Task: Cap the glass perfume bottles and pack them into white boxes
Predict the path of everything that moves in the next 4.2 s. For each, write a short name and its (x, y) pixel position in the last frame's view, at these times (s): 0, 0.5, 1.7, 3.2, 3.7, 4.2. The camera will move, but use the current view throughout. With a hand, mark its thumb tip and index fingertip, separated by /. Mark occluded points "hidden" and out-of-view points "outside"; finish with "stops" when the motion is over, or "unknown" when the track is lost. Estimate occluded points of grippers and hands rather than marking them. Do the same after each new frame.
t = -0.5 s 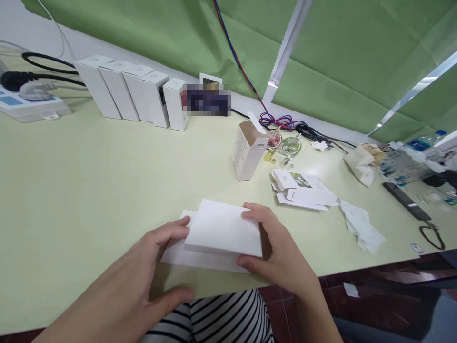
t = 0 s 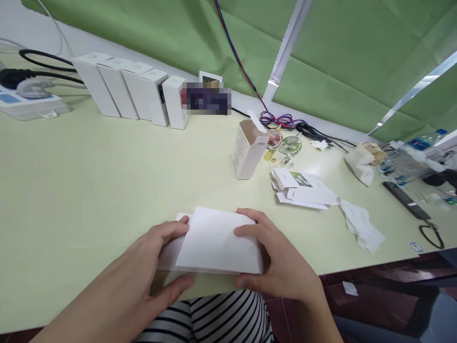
white cardboard box insert: (218, 243) (215, 247) (223, 236) hidden (179, 125) (195, 114)
white printed perfume box: (251, 150) (251, 150) (251, 150) (251, 150) (242, 154) (225, 156)
left hand: (187, 265)/(180, 228) (174, 268)/(173, 242) (175, 275)/(154, 215) unknown
right hand: (232, 285)/(231, 234) (232, 298)/(230, 233) (246, 274)/(260, 212) outside/(214, 221) (231, 147)/(260, 112) (210, 171)/(227, 133)

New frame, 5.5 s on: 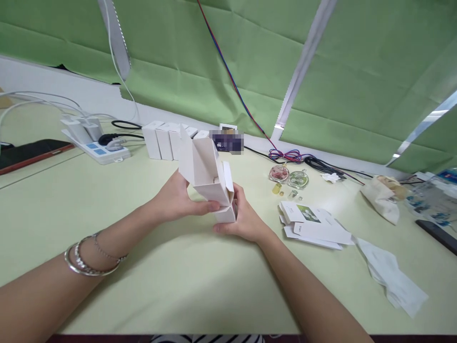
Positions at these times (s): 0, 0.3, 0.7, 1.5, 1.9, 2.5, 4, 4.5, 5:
white cardboard box insert: (207, 173) (206, 174) (217, 178) (222, 192) hidden hidden hidden hidden hidden
white printed perfume box: (226, 205) (227, 206) (228, 206) (227, 205) (232, 204) hidden (234, 200) (222, 185) (205, 171)
left hand: (222, 203)/(218, 179) (222, 205)/(220, 180) (224, 206)/(219, 161) (216, 201)/(228, 205) (224, 211)/(236, 210) (229, 212)/(232, 206) (232, 209)/(239, 200) (222, 195)/(218, 176) unknown

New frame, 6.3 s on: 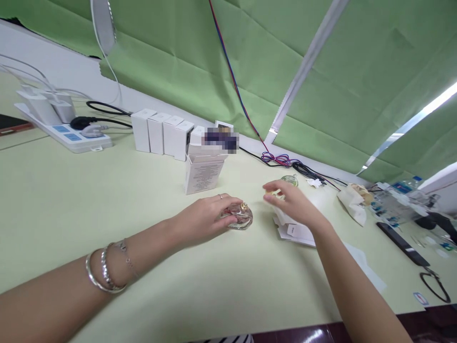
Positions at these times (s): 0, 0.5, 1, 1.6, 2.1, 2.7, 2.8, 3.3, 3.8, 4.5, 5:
pink glass perfume bottle: (239, 217) (241, 218) (242, 220) (247, 223) (246, 223) (247, 223) (247, 223) (247, 223) (247, 223) (241, 232) (242, 231)
left hand: (234, 216)/(242, 206) (235, 218)/(242, 206) (238, 223)/(248, 209) (242, 227)/(249, 213) (242, 227)/(250, 213) (242, 227)/(249, 214) (242, 227)/(249, 214) (242, 227)/(248, 215) (242, 227)/(249, 214) (242, 227)/(245, 218) (241, 226)/(244, 218)
right hand: (263, 200)/(260, 192) (272, 191)/(275, 190) (251, 210)/(249, 206) (253, 213)/(249, 207) (248, 215)/(250, 206) (250, 213)/(246, 207) (251, 212)/(247, 205) (251, 213)/(251, 209) (252, 212)/(254, 206) (252, 204)/(256, 212) (250, 206)/(257, 212)

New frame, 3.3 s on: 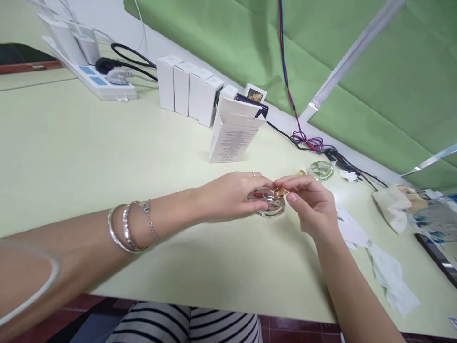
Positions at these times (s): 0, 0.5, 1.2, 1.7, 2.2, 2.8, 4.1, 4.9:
pink glass perfume bottle: (268, 202) (268, 202) (261, 210) (261, 210) (263, 200) stops
left hand: (268, 205)/(275, 194) (267, 206)/(276, 193) (269, 205)/(273, 196) (269, 204)/(271, 196) (271, 199)/(270, 181) stops
right hand: (286, 192)/(285, 188) (287, 191)/(290, 185) (287, 182)/(288, 192) (284, 184)/(288, 193) (287, 190)/(292, 188) (287, 191)/(296, 190) (278, 191)/(282, 187) (277, 191)/(280, 189)

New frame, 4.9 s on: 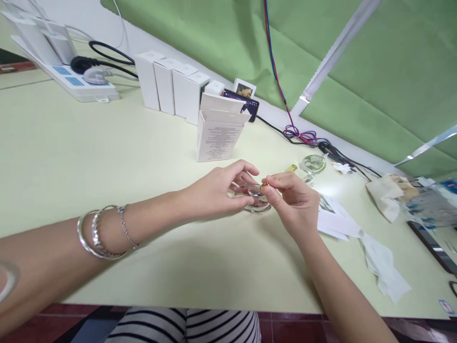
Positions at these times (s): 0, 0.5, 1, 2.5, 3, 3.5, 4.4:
white printed perfume box: (220, 132) (220, 132) (220, 132) (218, 132) (258, 173) (259, 179) (257, 178)
pink glass perfume bottle: (253, 197) (252, 196) (254, 195) (250, 198) (353, 152) (260, 167) hidden
tall gold perfume cap: (291, 169) (291, 169) (291, 169) (267, 187) outside (291, 161) hidden
left hand: (256, 201)/(258, 179) (259, 199)/(258, 179) (256, 198)/(256, 179) (224, 136)/(181, 87) (244, 185)/(245, 140) (246, 192)/(248, 141) (247, 193)/(249, 142)
right hand: (264, 188)/(265, 186) (262, 191)/(263, 185) (297, 160)/(299, 159) (257, 206)/(272, 174) unknown

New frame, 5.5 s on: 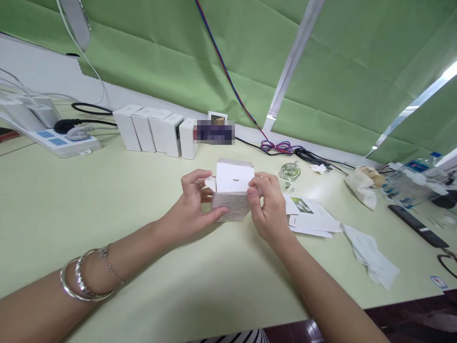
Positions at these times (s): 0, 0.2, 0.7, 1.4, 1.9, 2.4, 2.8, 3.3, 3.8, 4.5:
white printed perfume box: (232, 199) (232, 200) (229, 201) (231, 206) stops
left hand: (226, 207)/(217, 179) (225, 207)/(215, 185) (224, 208)/(217, 188) (224, 204)/(210, 193) (225, 207)/(212, 192) (225, 209)/(215, 199) (225, 208)/(221, 201) (209, 194)/(212, 201) (211, 195)/(210, 202) (218, 203)/(223, 205)
right hand: (251, 188)/(245, 190) (246, 197)/(239, 184) (235, 205)/(227, 191) (256, 191)/(249, 201) (259, 189)/(252, 186) (251, 193)/(250, 183) (253, 180)/(245, 179) (249, 200)/(238, 193) (248, 204)/(238, 197) (243, 220)/(242, 205)

